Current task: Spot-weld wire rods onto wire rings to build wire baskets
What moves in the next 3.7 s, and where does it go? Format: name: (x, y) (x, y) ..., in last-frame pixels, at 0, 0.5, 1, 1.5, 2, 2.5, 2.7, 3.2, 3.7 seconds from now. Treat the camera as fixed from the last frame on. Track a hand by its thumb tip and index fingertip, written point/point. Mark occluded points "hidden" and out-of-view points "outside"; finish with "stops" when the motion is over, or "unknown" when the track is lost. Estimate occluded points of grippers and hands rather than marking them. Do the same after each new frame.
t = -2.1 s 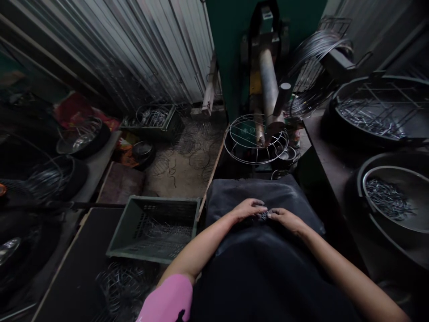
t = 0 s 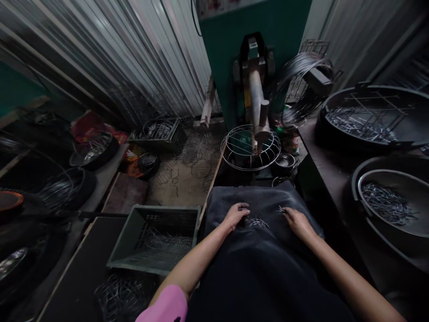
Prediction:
short wire rod: (281, 209) (265, 219) (281, 210) (278, 182) (262, 166) stops
left hand: (250, 212)/(248, 207) (230, 143)/(228, 145) (234, 140)/(226, 143) (233, 150)/(226, 155) (236, 148)/(228, 154) (235, 151)/(227, 157) stops
right hand: (284, 214)/(280, 212) (266, 221)/(262, 225) (282, 215)/(279, 214) (279, 185)/(276, 183) (259, 166)/(258, 168) stops

